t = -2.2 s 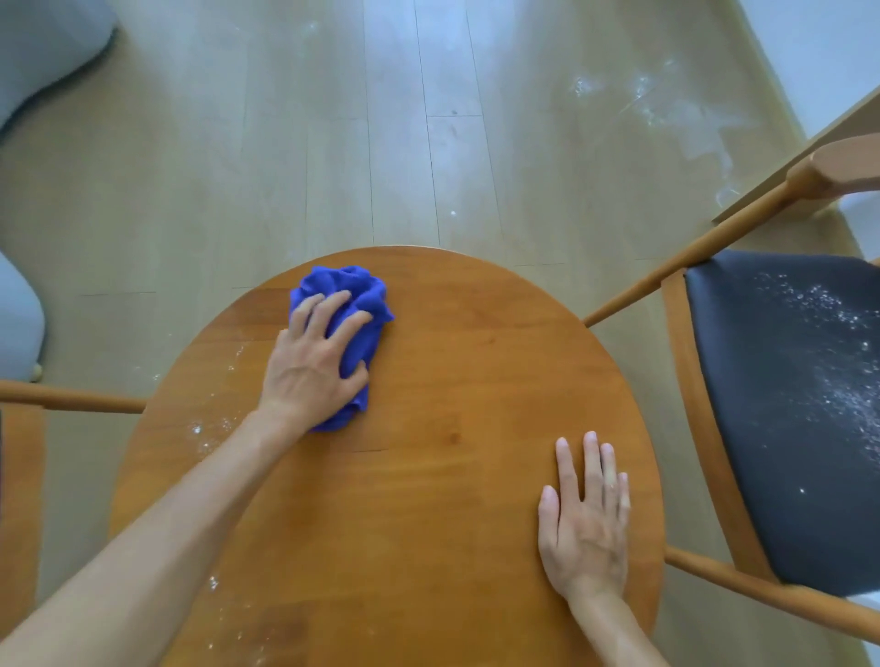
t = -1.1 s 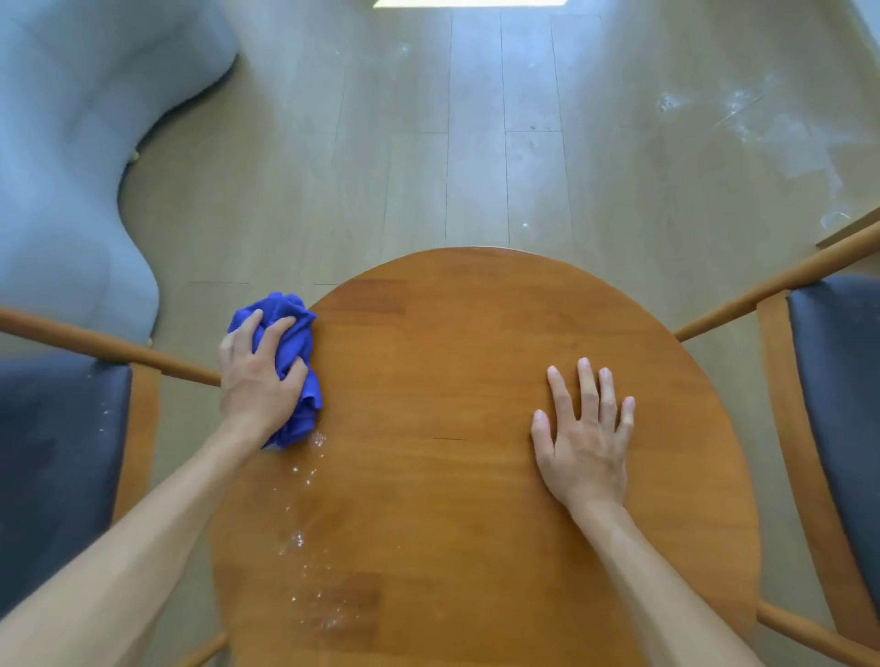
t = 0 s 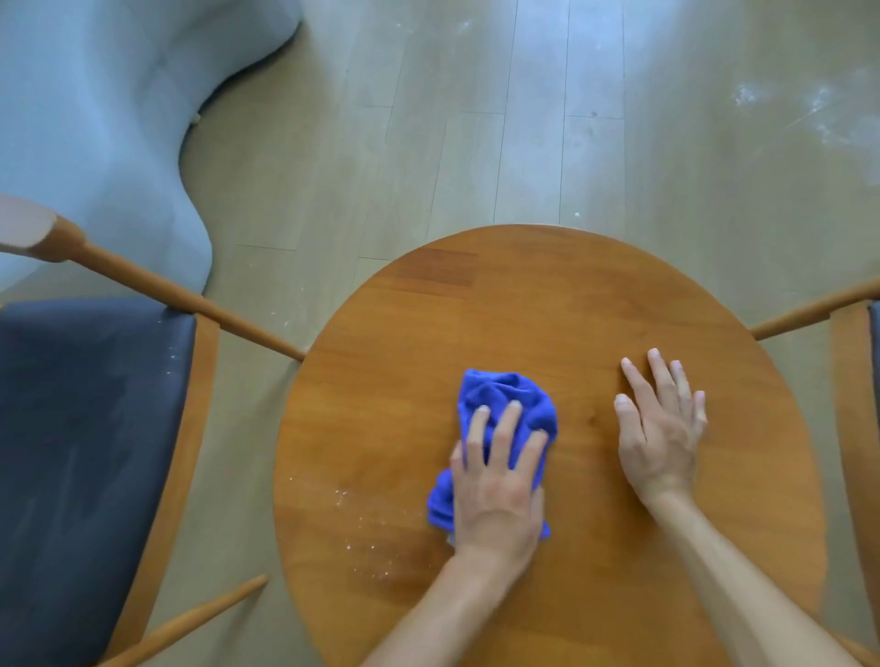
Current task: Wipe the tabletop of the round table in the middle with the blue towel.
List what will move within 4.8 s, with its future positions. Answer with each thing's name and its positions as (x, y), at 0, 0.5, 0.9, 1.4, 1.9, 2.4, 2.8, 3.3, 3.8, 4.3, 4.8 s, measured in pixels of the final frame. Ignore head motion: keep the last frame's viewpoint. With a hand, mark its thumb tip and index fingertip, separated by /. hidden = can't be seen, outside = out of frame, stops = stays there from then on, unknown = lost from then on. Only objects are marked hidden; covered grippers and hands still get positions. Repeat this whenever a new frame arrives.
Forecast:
blue towel: (498, 437) (311, 456) (639, 585) (328, 553) outside (325, 500) (612, 621) (517, 625) (824, 621) outside outside
left hand: (532, 491)/(543, 447) (327, 464)/(320, 428) (672, 648)/(683, 638) (351, 576)/(353, 524) outside (351, 515)/(345, 481) (608, 658)/(621, 572) (425, 554)/(433, 493) (430, 551)/(431, 489) (419, 550)/(432, 494) (415, 550)/(434, 494)
right hand: (627, 396)/(626, 362) (638, 396)/(624, 362) (645, 391)/(625, 360) (628, 404)/(625, 363) (626, 411)/(629, 369) (694, 511)/(707, 465) (660, 566)/(675, 513) (475, 648)/(478, 580) (811, 619)/(852, 581) outside outside

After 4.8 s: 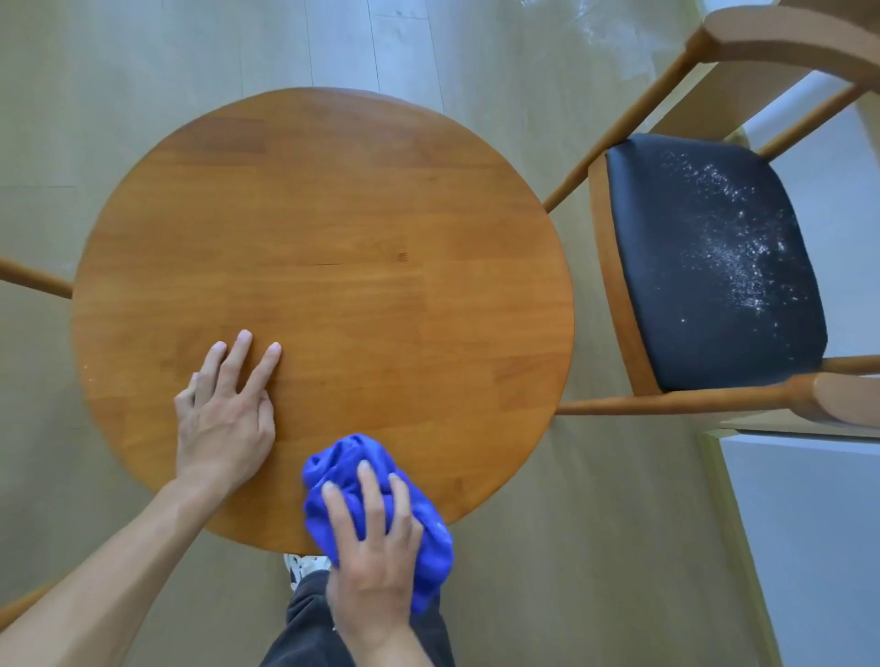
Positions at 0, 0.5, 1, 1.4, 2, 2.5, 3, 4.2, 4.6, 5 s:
blue towel: (377, 512) (544, 364) (212, 412) (261, 393) (94, 261) (221, 358) (302, 250) (372, 273) (339, 224) (441, 150)
left hand: (260, 397)/(272, 351) (261, 393)/(270, 347) (194, 378)/(168, 329) (319, 449)/(316, 395) (153, 274)/(134, 233) (246, 396)/(251, 352) (342, 282)/(337, 241) (244, 270)/(222, 229) (244, 297)/(217, 262) (248, 305)/(217, 259)
right hand: (354, 526)/(320, 495) (530, 367)/(541, 331) (239, 392)/(239, 344) (384, 364)/(403, 332) (382, 364)/(403, 327) (386, 364)/(403, 324) (387, 367)/(401, 326) (390, 300)/(419, 272) (321, 249)/(322, 203) (419, 152)/(446, 122)

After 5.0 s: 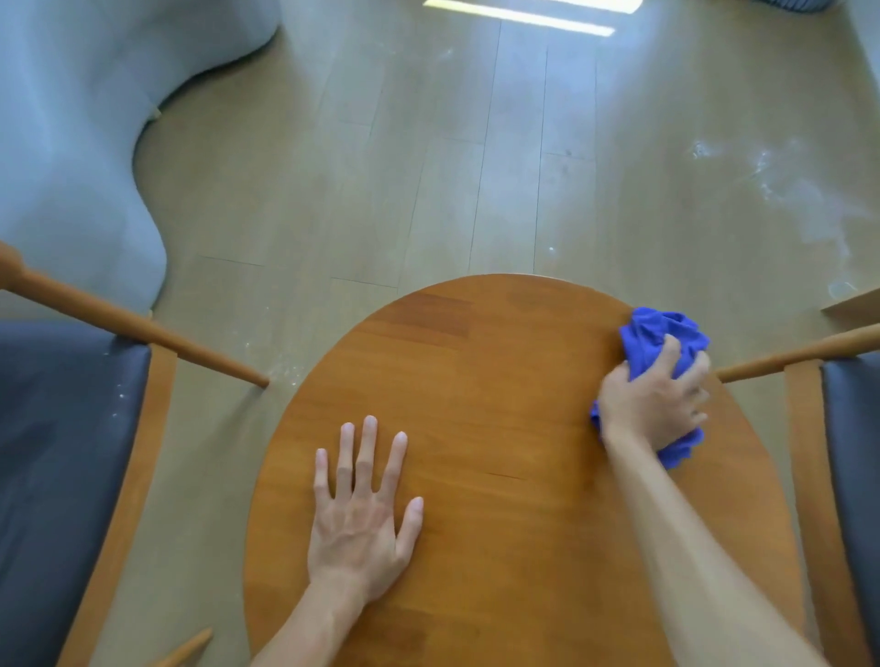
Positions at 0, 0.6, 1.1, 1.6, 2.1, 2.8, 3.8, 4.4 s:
blue towel: (655, 371) (666, 397) (458, 651) outside outside outside (507, 602) (496, 615)
left hand: (412, 500)/(392, 436) (414, 498)/(394, 436) (411, 497)/(393, 437) (409, 488)/(395, 431) (388, 503)/(387, 443) (282, 524)/(288, 481) (305, 551)/(291, 492) (438, 569)/(412, 507)
right hand: (626, 365)/(663, 340) (651, 416)/(666, 374) outside/(437, 626) outside outside outside/(256, 648) (518, 630)/(500, 580) (443, 662)/(477, 565)

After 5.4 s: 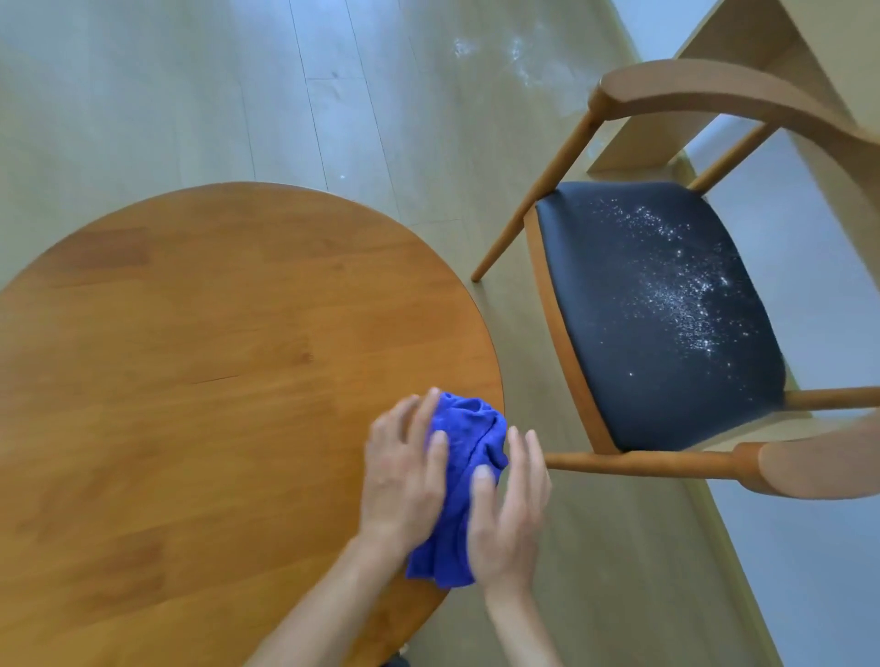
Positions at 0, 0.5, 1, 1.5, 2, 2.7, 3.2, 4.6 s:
blue towel: (459, 481) (489, 362) (247, 277) (443, 293) (316, 470) (314, 517) (241, 510) hidden
left hand: (437, 433)/(435, 397) (257, 406)/(238, 363) (255, 406)/(238, 360) (258, 405)/(241, 360) (244, 405)/(238, 358) (305, 465)/(281, 456) outside unknown
right hand: (484, 469)/(506, 428) (461, 362)/(492, 329) (217, 295)/(229, 251) (418, 304)/(441, 272) (286, 510)/(302, 447) (318, 481)/(313, 447) (483, 481)/(425, 476) unknown

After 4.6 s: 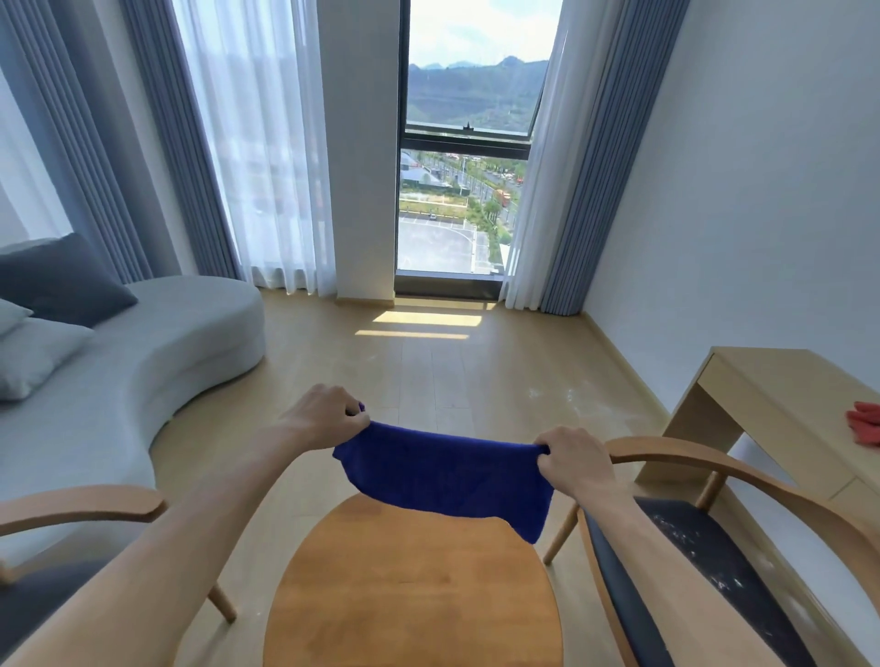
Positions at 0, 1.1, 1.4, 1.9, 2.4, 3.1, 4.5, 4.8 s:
blue towel: (447, 474) (452, 462) (466, 450) (471, 461) (460, 468) (473, 469) (503, 464) (535, 479)
left hand: (356, 415)/(342, 437) (437, 420)/(451, 415) (447, 461)/(438, 437) (426, 457)/(422, 454) (410, 416)/(417, 419) (456, 449)/(449, 413) (475, 437)/(493, 436) (523, 496)/(525, 451)
right hand: (549, 452)/(535, 456) (475, 419)/(463, 403) (487, 412)/(480, 401) (508, 422)/(501, 414) (509, 439)/(500, 435) (513, 441)/(500, 426) (498, 454)/(504, 419) (557, 451)/(547, 418)

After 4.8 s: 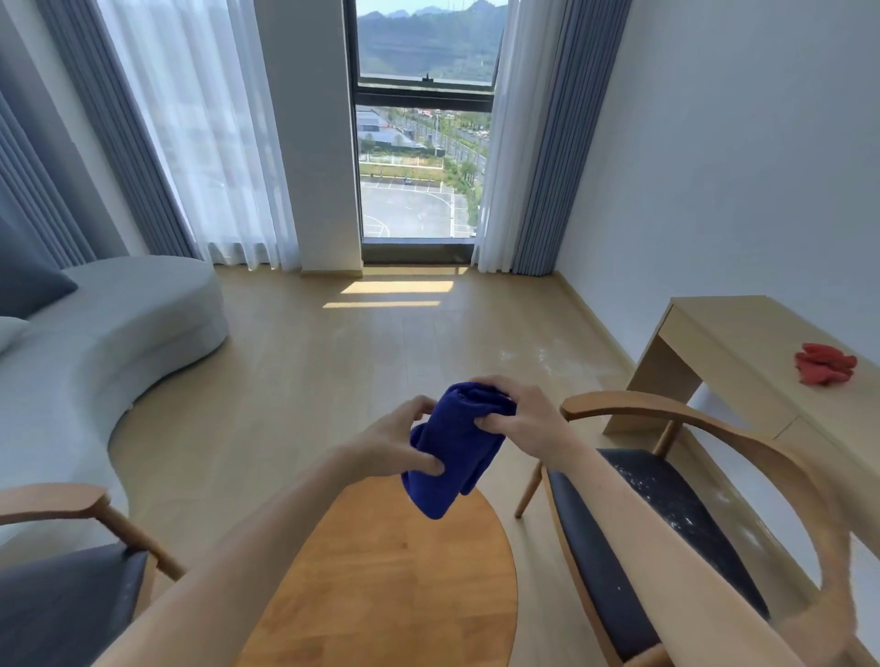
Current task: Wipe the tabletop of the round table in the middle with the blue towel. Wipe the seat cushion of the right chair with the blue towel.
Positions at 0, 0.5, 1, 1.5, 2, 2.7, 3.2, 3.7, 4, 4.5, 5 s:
blue towel: (454, 448) (607, 487) (831, 530) (821, 511) (724, 466) (642, 462) (619, 464) (620, 473) (664, 563) (645, 482) (679, 525)
left hand: (442, 466)/(448, 419) (599, 507)/(595, 481) (834, 562)/(805, 512) (822, 509)/(776, 490) (691, 449)/(676, 447) (614, 454)/(609, 448) (578, 483)/(562, 468) (577, 489)/(561, 471) stops
right hand: (477, 418)/(462, 385) (659, 451)/(646, 426) outside/(876, 465) (874, 493)/(863, 485) (765, 466)/(761, 449) (667, 460)/(661, 450) (627, 487)/(607, 462) (624, 485)/(615, 468) (661, 543)/(665, 563) (650, 485)/(641, 478) (689, 545)/(675, 518)

